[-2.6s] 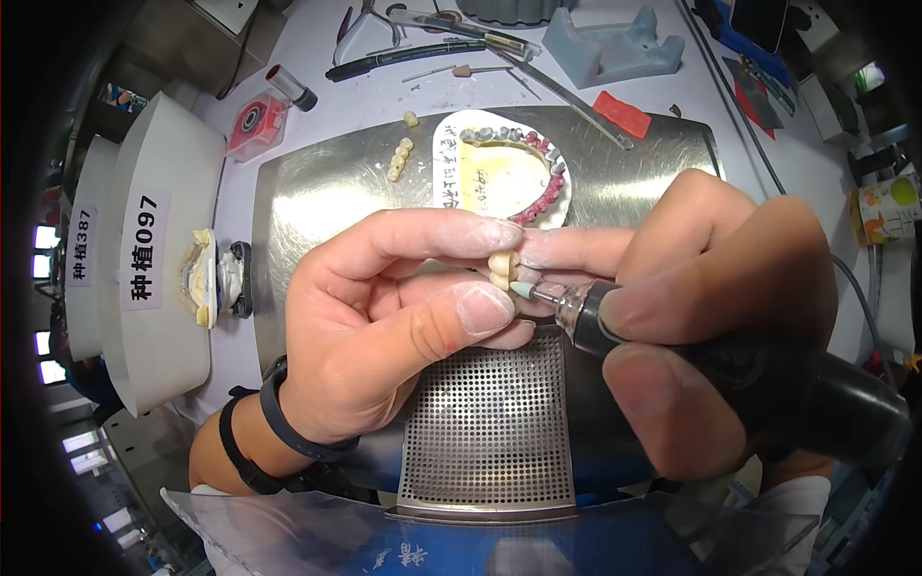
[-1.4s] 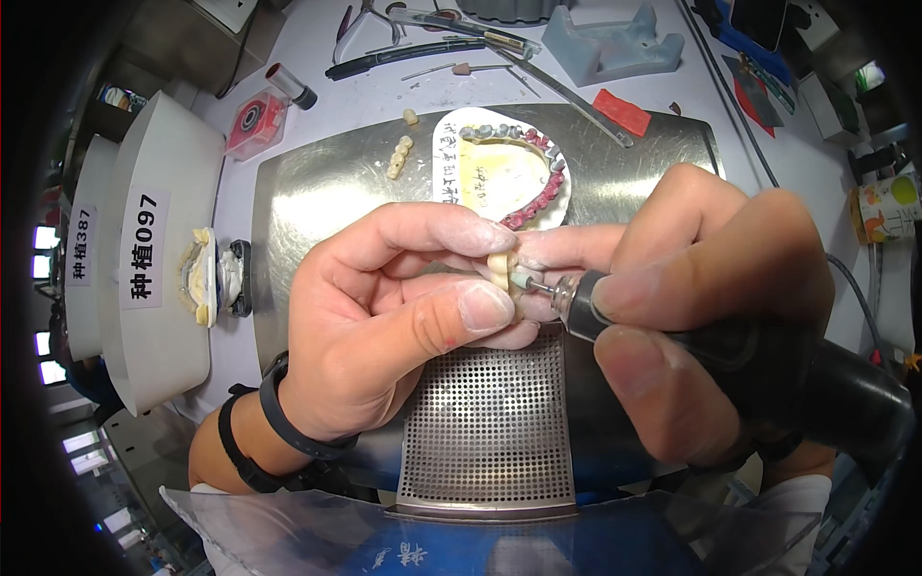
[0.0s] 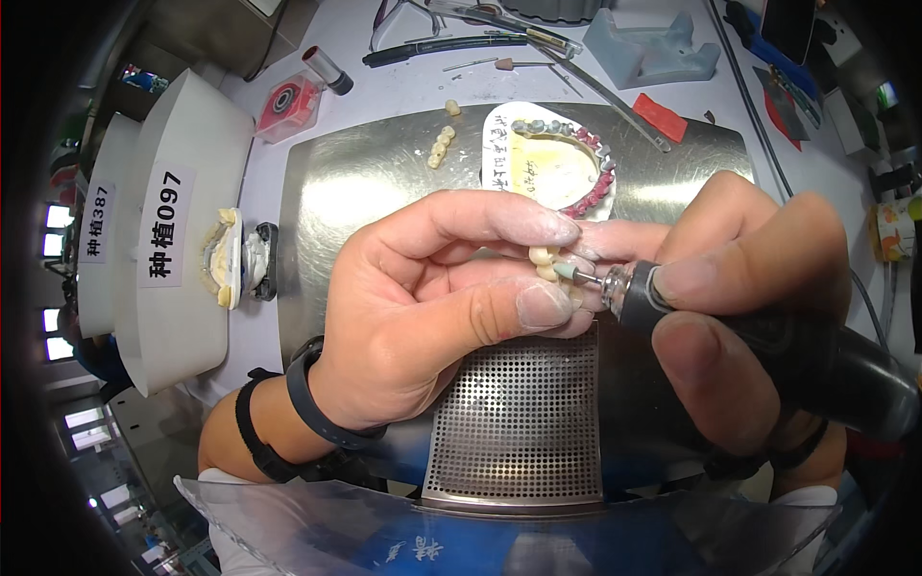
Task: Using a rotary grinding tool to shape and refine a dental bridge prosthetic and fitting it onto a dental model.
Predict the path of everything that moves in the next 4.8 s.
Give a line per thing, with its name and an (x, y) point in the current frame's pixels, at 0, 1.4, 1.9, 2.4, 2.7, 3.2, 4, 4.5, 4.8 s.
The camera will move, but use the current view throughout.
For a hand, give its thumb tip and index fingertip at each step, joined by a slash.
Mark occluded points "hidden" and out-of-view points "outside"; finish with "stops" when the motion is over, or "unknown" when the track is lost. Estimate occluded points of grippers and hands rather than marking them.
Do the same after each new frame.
black rotary grinding tool: (764, 343) (779, 331) (793, 337) (766, 352) (766, 351) (769, 360) (776, 344) (781, 335) (777, 333)
left hand: (542, 345)/(545, 228) (552, 352)/(561, 233) (545, 313)/(545, 197) (530, 335)/(555, 219) (527, 344)/(560, 232) (525, 343)/(553, 226) (535, 299)/(539, 196) (533, 304)/(537, 194) (534, 315)/(539, 204)
right hand: (672, 385)/(704, 273) (706, 324)/(718, 230) (744, 328)/(743, 241) (660, 361)/(690, 273) (653, 371)/(683, 282) (669, 384)/(702, 280) (699, 371)/(716, 267) (719, 347)/(728, 251) (713, 361)/(722, 257)

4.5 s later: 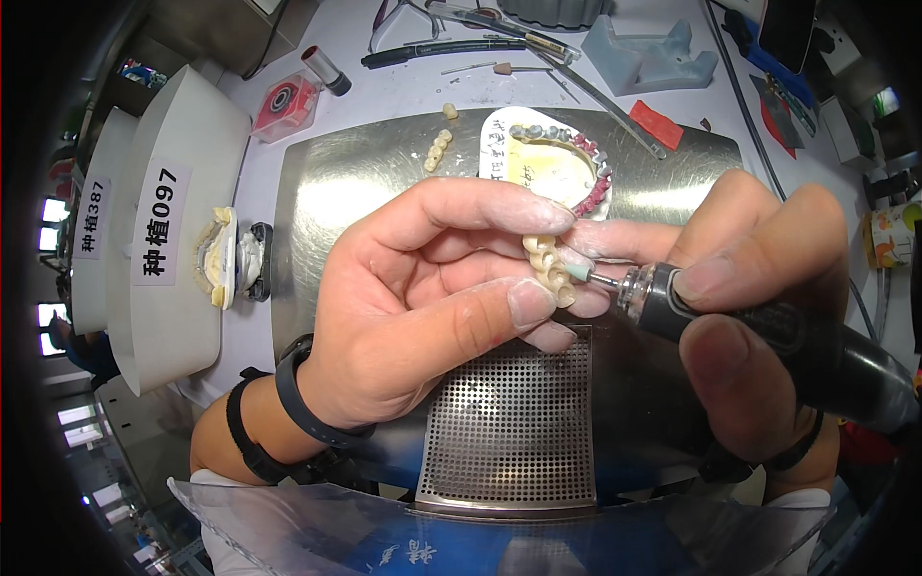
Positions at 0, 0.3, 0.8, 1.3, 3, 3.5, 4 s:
black rotary grinding tool: (775, 340) (772, 338) (767, 337) (768, 346) (757, 368) (755, 363) (766, 356)
left hand: (528, 308)/(534, 199) (530, 319)/(536, 209) (524, 333)/(540, 217) (526, 312)/(536, 206) (530, 315)/(542, 217) (532, 321)/(551, 226) (534, 324)/(560, 227)
right hand: (714, 352)/(723, 257) (708, 366)/(717, 264) (699, 370)/(709, 263) (699, 376)/(713, 264) (638, 393)/(681, 306) (633, 389)/(680, 300) (652, 372)/(686, 292)

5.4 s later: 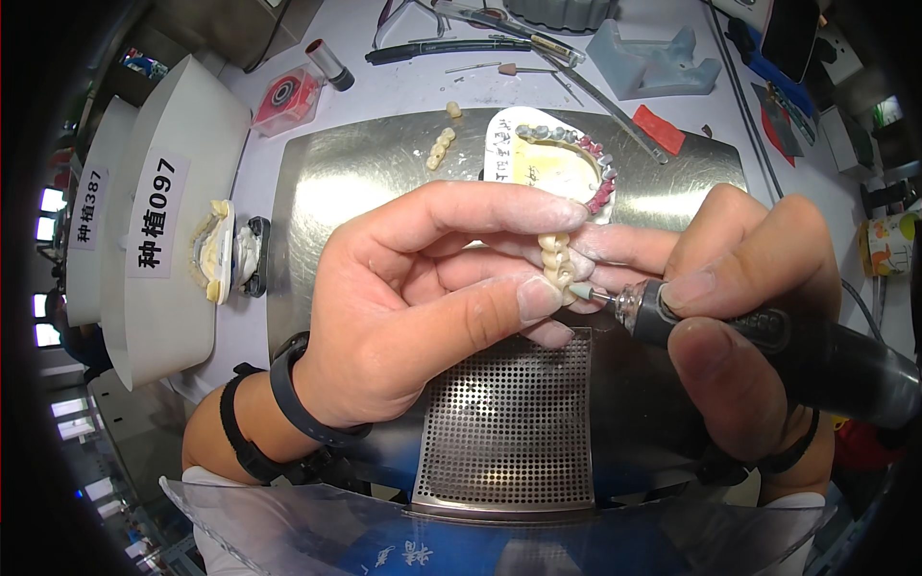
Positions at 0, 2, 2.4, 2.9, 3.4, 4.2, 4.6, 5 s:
right hand: (695, 345)/(701, 263) (663, 370)/(684, 289) (663, 374)/(684, 289) (682, 374)/(685, 288) (673, 354)/(680, 283) (660, 358)/(676, 287) (666, 344)/(681, 277) (669, 354)/(683, 279)

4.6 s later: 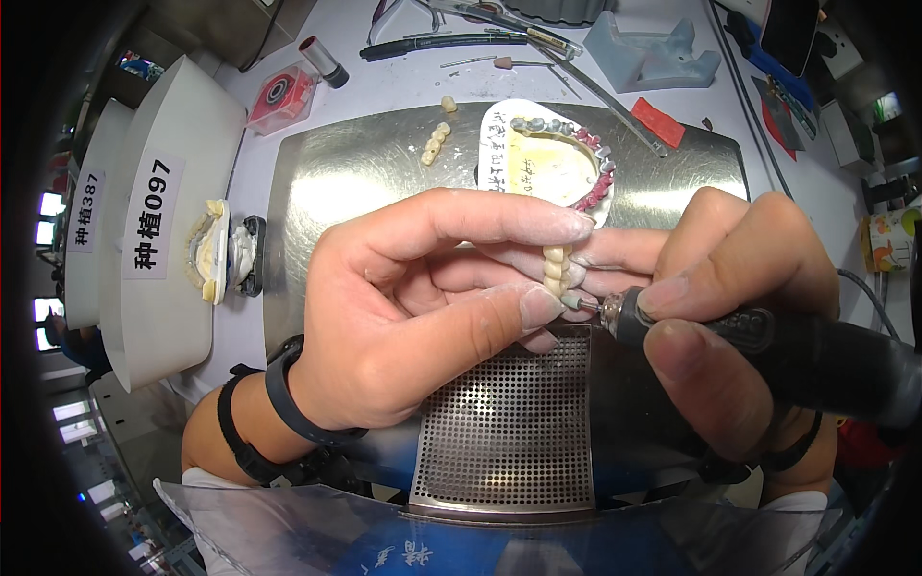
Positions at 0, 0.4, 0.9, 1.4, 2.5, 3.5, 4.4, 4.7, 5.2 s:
black rotary grinding tool: (762, 348) (763, 350) (759, 363) (759, 369) (759, 351) (756, 337) (747, 348) (744, 340) (775, 294)
left hand: (531, 313)/(552, 211) (527, 311)/(548, 218) (524, 304)/(532, 211) (525, 307)/(527, 212) (529, 314)/(534, 217) (524, 314)/(539, 224) (522, 310)/(527, 215) (525, 312)/(535, 220) (528, 302)/(533, 209)
right hand: (667, 345)/(682, 273) (671, 355)/(685, 276) (664, 369)/(682, 282) (672, 381)/(691, 281) (663, 352)/(686, 272) (661, 342)/(683, 275) (653, 349)/(676, 277) (648, 340)/(676, 276) (738, 274)/(723, 238)

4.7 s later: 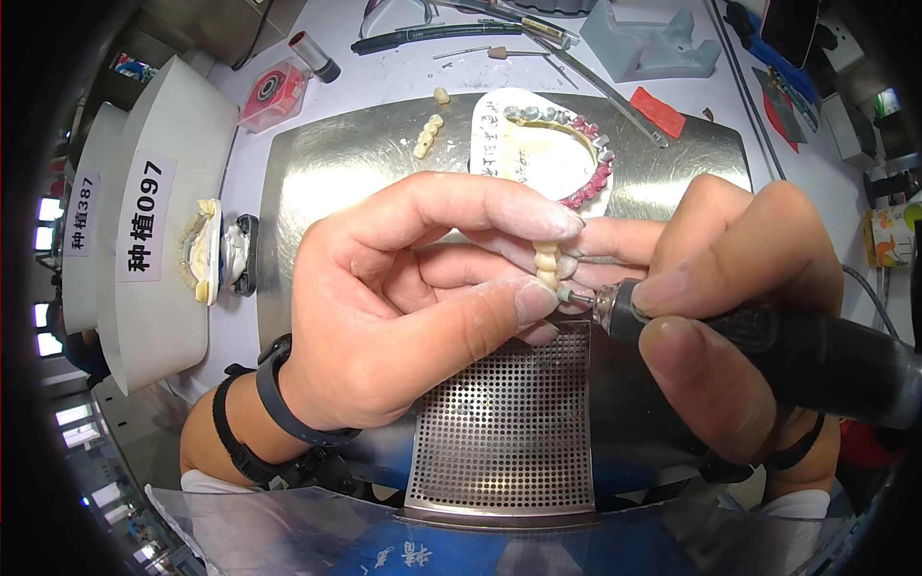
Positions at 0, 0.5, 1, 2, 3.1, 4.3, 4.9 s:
black rotary grinding tool: (756, 344) (787, 292) (818, 229) (646, 20) stops
ivory dental bridge: (547, 264) (546, 262) (537, 254) (502, 230) (555, 229) (538, 227) (505, 236)
white dental model with metal framework: (542, 151) (542, 151) (542, 151) (542, 151) (541, 172) (546, 169) (530, 191)
left hand: (522, 309)/(530, 213) (524, 298)/(528, 201) (505, 280)/(515, 181) (468, 259)/(496, 167) (496, 253)/(538, 213) (494, 262)/(537, 201) (521, 294)/(547, 209)
right hand: (651, 340)/(680, 271) (747, 269)/(728, 231) (806, 197)/(761, 182) (692, 83)/(659, 98) (589, 257)/(577, 131) unknown

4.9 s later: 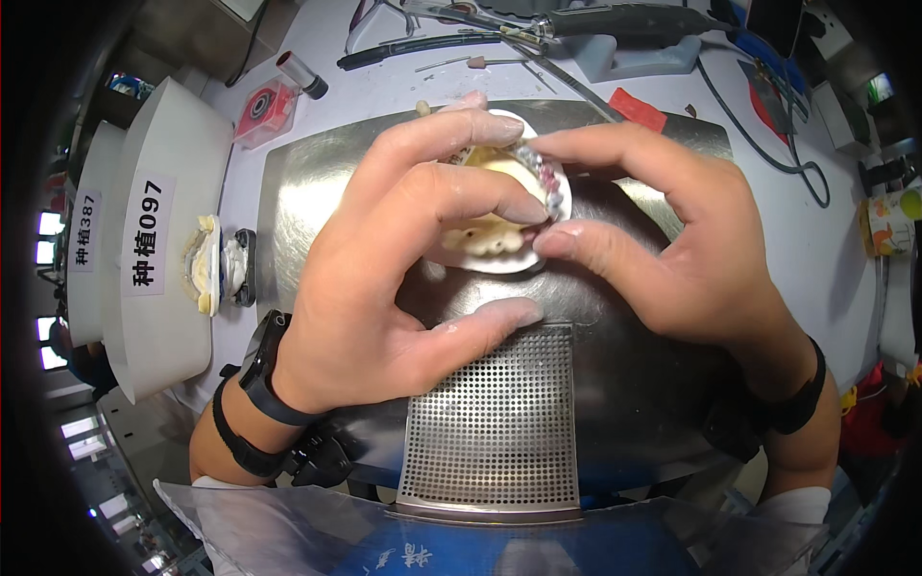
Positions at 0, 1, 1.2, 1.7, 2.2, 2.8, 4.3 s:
ivory dental bridge: (484, 239) (497, 197) (503, 186) (505, 186) (505, 187) (507, 186) (516, 175)
white dental model with metal framework: (504, 194) (510, 239) (512, 235) (513, 238) (514, 238) (515, 237) (522, 234)
left hand: (505, 295)/(521, 211) (519, 336)/(500, 170) (522, 310)/(488, 145) (515, 297)/(481, 162) (511, 296)/(471, 163) (514, 295)/(474, 158) (528, 353)/(485, 139)
right hand: (565, 258)/(553, 146) (556, 334)/(548, 157) (559, 323)/(560, 153) (554, 323)/(554, 150) (555, 326)/(551, 158) (554, 327)/(549, 160) (570, 299)/(565, 151)

